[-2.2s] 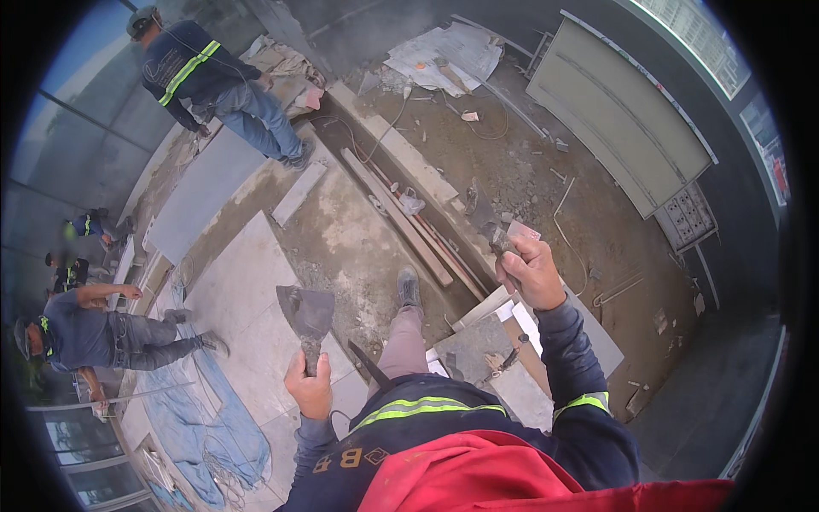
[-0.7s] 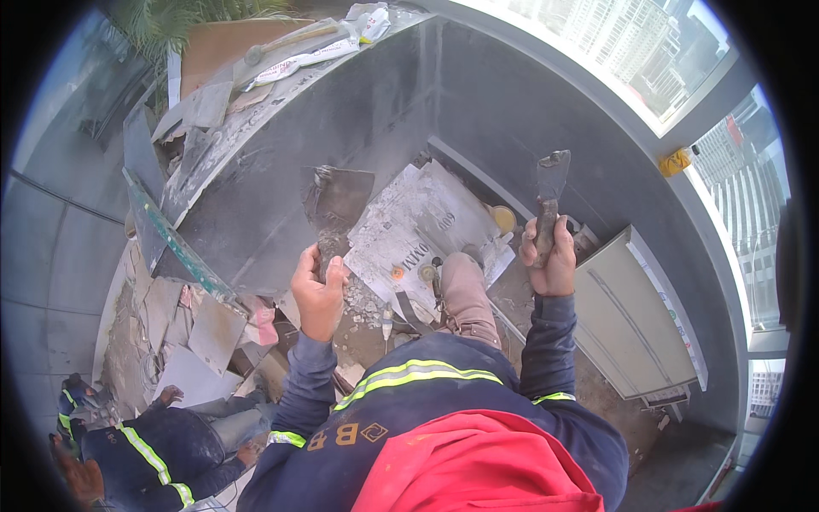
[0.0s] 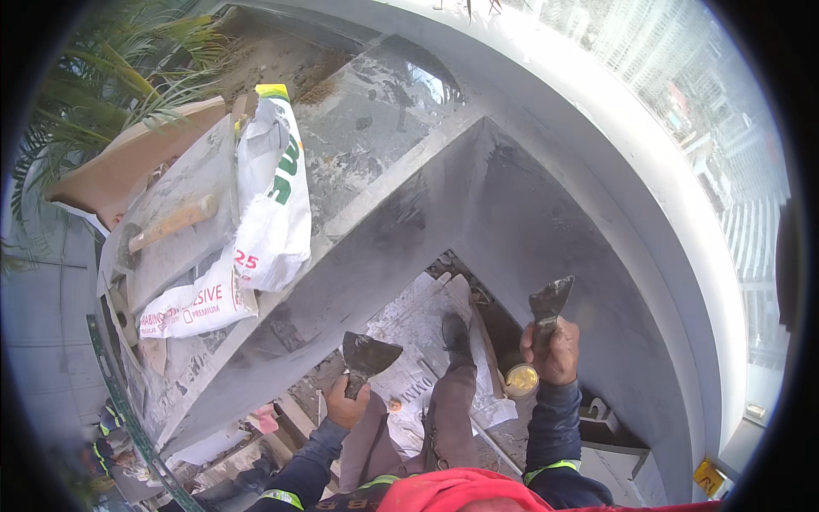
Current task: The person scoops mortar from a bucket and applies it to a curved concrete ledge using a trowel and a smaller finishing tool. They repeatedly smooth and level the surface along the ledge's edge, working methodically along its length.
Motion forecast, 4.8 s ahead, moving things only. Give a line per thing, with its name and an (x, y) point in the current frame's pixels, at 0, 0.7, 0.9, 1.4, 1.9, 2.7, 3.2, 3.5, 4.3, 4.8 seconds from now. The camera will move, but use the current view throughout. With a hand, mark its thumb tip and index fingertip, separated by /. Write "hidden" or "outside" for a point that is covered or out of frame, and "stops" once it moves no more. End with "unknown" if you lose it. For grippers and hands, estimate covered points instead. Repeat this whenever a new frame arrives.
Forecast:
wide-blade metal scraper: (366, 361) (376, 321) (384, 327) (397, 339) (405, 351) (318, 340) (260, 303) (277, 335) (280, 329) (269, 314)
narrow putty knife: (548, 314) (493, 295) (509, 308) (573, 325) (534, 306) (522, 167) (483, 167) (487, 162) (474, 178) (468, 179)
left hand: (366, 387)/(354, 381) (371, 337)/(363, 334) (378, 348)/(369, 342) (383, 359)/(374, 349) (390, 368)/(384, 355) (316, 374)/(303, 356) (275, 350)/(271, 333) (285, 373)/(278, 360) (285, 370)/(282, 365) (278, 360)/(279, 353)
right hand: (565, 335)/(527, 321) (502, 315)/(483, 304) (499, 327)/(492, 315) (565, 341)/(552, 313) (544, 317)/(515, 305) (518, 207)/(521, 170) (481, 201)/(484, 178) (487, 192)/(492, 170) (472, 206)/(475, 189) (456, 200)/(463, 186)

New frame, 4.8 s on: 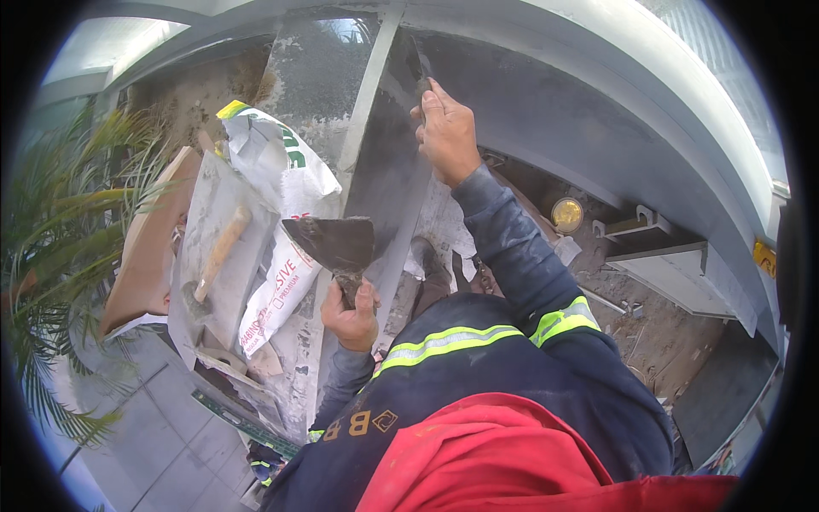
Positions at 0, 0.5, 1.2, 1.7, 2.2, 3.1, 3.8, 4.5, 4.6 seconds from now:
wide-blade metal scraper: (338, 253) (319, 236) (357, 167) (292, 193) (295, 245) (277, 267) (170, 354) (240, 296) (252, 301)
narrow putty knife: (420, 74) (392, 74) (422, 120) (463, 126) (421, 92) (385, 129) (508, 130) (514, 138) (512, 146)
left hand: (364, 281)/(361, 277) (353, 270)/(351, 269) (348, 223)/(321, 196) (312, 257)/(288, 239) (321, 290)/(315, 283) (309, 306)/(305, 300) (191, 366)/(177, 344) (259, 318)/(255, 294) (268, 314)/(263, 288)
right hand: (420, 94)/(420, 81) (392, 94)/(401, 77) (484, 152)/(460, 106) (489, 139)/(474, 132) (439, 89)/(419, 96) (399, 147)/(388, 144) (526, 152)/(506, 142) (537, 161)/(510, 153) (532, 166)/(508, 158)

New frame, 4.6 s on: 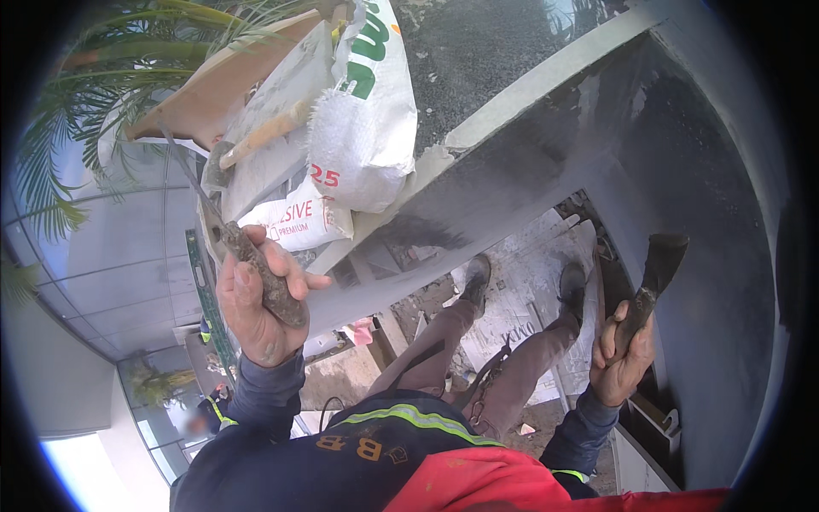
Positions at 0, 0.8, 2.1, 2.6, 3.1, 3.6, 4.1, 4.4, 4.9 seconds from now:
wide-blade metal scraper: (224, 230) (263, 268) (282, 8) (217, 5) (128, 204) (125, 283) (217, 238) (245, 243) (244, 256)
narrow putty knife: (651, 287) (630, 298) (716, 321) (674, 330) (660, 266) (631, 297) (613, 250) (561, 215) (498, 121)
white adhesive sack with green and yellow print: (356, 141) (356, 141) (368, 35) (311, 98) (304, 81) stops
left hand: (227, 262)/(252, 221) (273, 340)/(297, 290) outside/(275, 15) outside (145, 224)/(152, 216) (135, 292)/(139, 275) (233, 290)/(244, 278) (264, 297)/(275, 279) (263, 303)/(272, 294)
right hand: (650, 329)/(636, 292) (634, 347)/(622, 296) (702, 399)/(704, 327) (666, 407)/(657, 331) (665, 309)/(654, 272) (625, 334)/(627, 303) (630, 302)/(598, 268) (583, 244)/(553, 228) (468, 138)/(490, 129)

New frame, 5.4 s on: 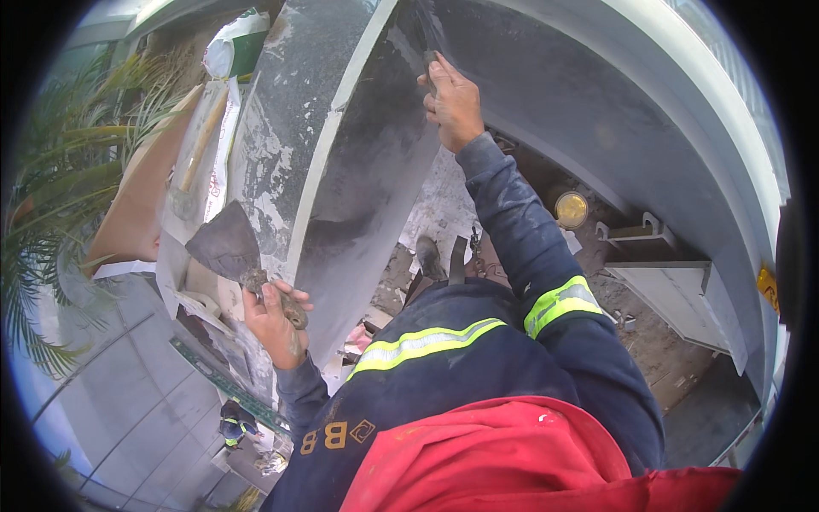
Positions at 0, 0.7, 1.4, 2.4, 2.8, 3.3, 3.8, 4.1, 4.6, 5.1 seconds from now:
wide-blade metal scraper: (235, 256) (248, 249) (256, 252) (259, 240) (256, 263) (254, 260) (253, 269) (256, 276) (248, 278) (278, 204)
narrow putty knife: (429, 54) (386, 86) (420, 43) (422, 74) (369, 132) (344, 135) (344, 151) (326, 150) (313, 169) (275, 124)
left hand: (264, 284)/(267, 281) (276, 280)/(280, 279) (284, 283)/(286, 280) (280, 276)/(287, 272) (275, 294)/(286, 292) (273, 290)/(285, 287) (273, 301)/(284, 298) (275, 306)/(284, 302) (274, 304)/(276, 299) (288, 268)/(307, 239)
right hand: (433, 66)/(432, 56) (403, 107)/(395, 91) (431, 60)/(424, 52) (440, 101)/(429, 85) (369, 153)/(383, 133) (348, 153)/(359, 133) (348, 177)/(355, 150) (320, 169)/(334, 150) (320, 199)/(327, 167) (314, 156)/(297, 109)

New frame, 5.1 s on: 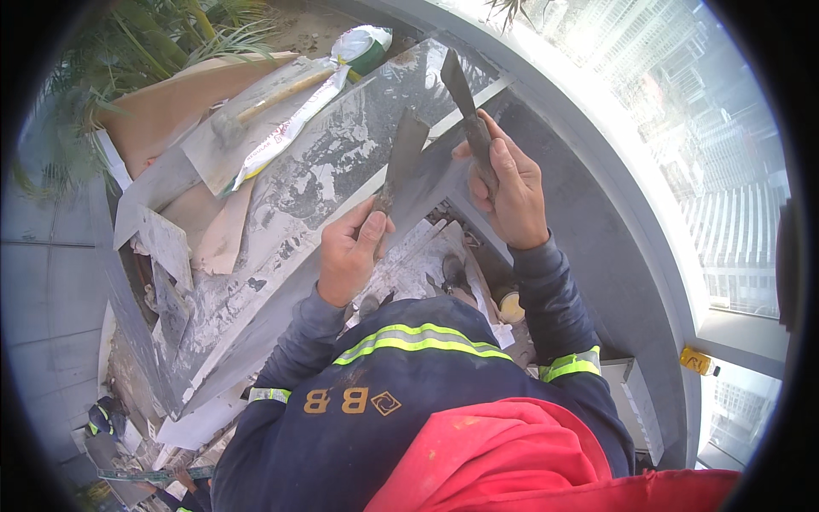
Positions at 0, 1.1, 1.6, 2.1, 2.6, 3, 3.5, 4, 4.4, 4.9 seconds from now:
wide-blade metal scraper: (401, 164) (388, 157) (360, 147) (354, 149) (403, 152) (428, 173) (428, 171) (438, 191) (412, 174) (316, 183)
narrow putty knife: (468, 115) (356, 239) (388, 161) (370, 176) (404, 205) (459, 136) (457, 167) (468, 154) (452, 199) (421, 175)
left hand: (382, 213)/(391, 205) (358, 203)/(393, 195) (358, 195)/(391, 190) (351, 210)/(376, 188) (379, 219)/(407, 199) (408, 216)/(417, 197) (410, 211)/(411, 199) (412, 223)/(432, 219) (395, 212)/(400, 202) (339, 230)/(340, 226)
right hand: (494, 145)/(473, 118) (414, 232)/(395, 257) (417, 226)/(419, 170) (417, 226)/(419, 171) (453, 216)/(420, 250) (460, 188)/(481, 137) (453, 219)/(464, 173) (497, 180)/(457, 191) (483, 207)/(446, 229) (444, 194)/(430, 212)

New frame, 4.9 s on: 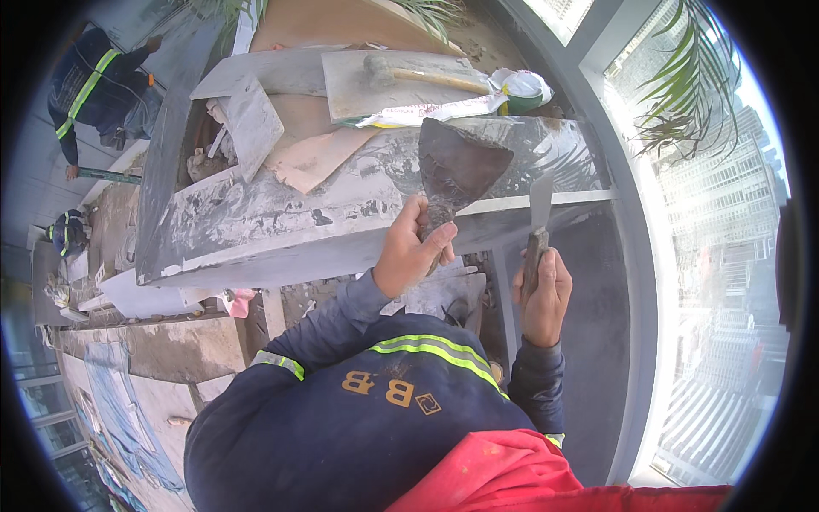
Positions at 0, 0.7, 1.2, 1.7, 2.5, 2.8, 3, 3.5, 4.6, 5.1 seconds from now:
wide-blade metal scraper: (454, 177) (427, 184) (433, 170) (461, 163) (454, 195) (469, 168) (467, 160) (466, 164) (338, 170) (310, 163)
narrow putty knife: (537, 228) (484, 194) (495, 212) (481, 224) (507, 224) (470, 236) (477, 211) (486, 236) (522, 244) (509, 222)
left hand: (452, 227)/(447, 223) (421, 234)/(417, 233) (435, 227)/(426, 222) (458, 228)/(448, 214) (456, 252)/(447, 233) (456, 236)/(452, 211) (459, 236)/(449, 211) (476, 227)/(463, 211) (349, 221)/(340, 204) (315, 212)/(308, 197)
right hand: (548, 253)/(524, 259) (496, 227)/(478, 227) (508, 248)/(489, 248) (491, 263)/(476, 277) (508, 261)/(486, 265) (479, 269)/(465, 287) (494, 243)/(476, 264) (501, 264)/(476, 280) (520, 264)/(520, 250) (496, 234)/(501, 223)

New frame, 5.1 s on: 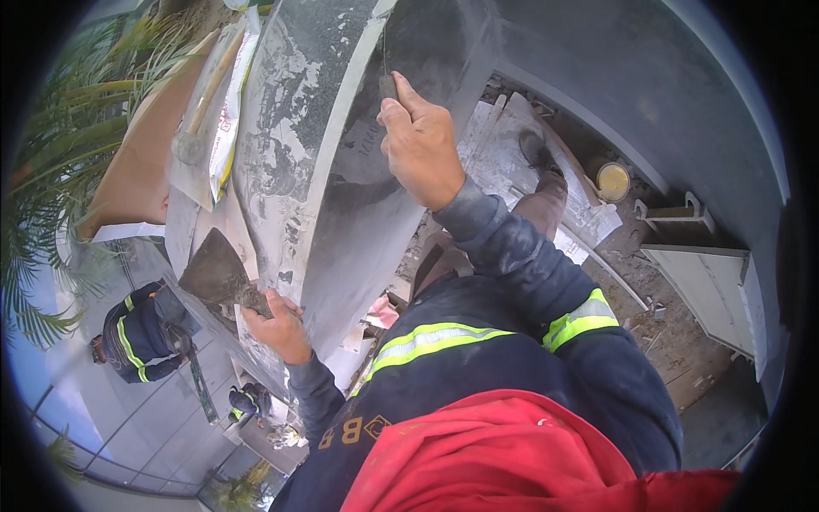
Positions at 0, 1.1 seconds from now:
narrow putty knife: (386, 77) (398, 97)
right hand: (385, 110)/(391, 83) (403, 128)/(409, 104)

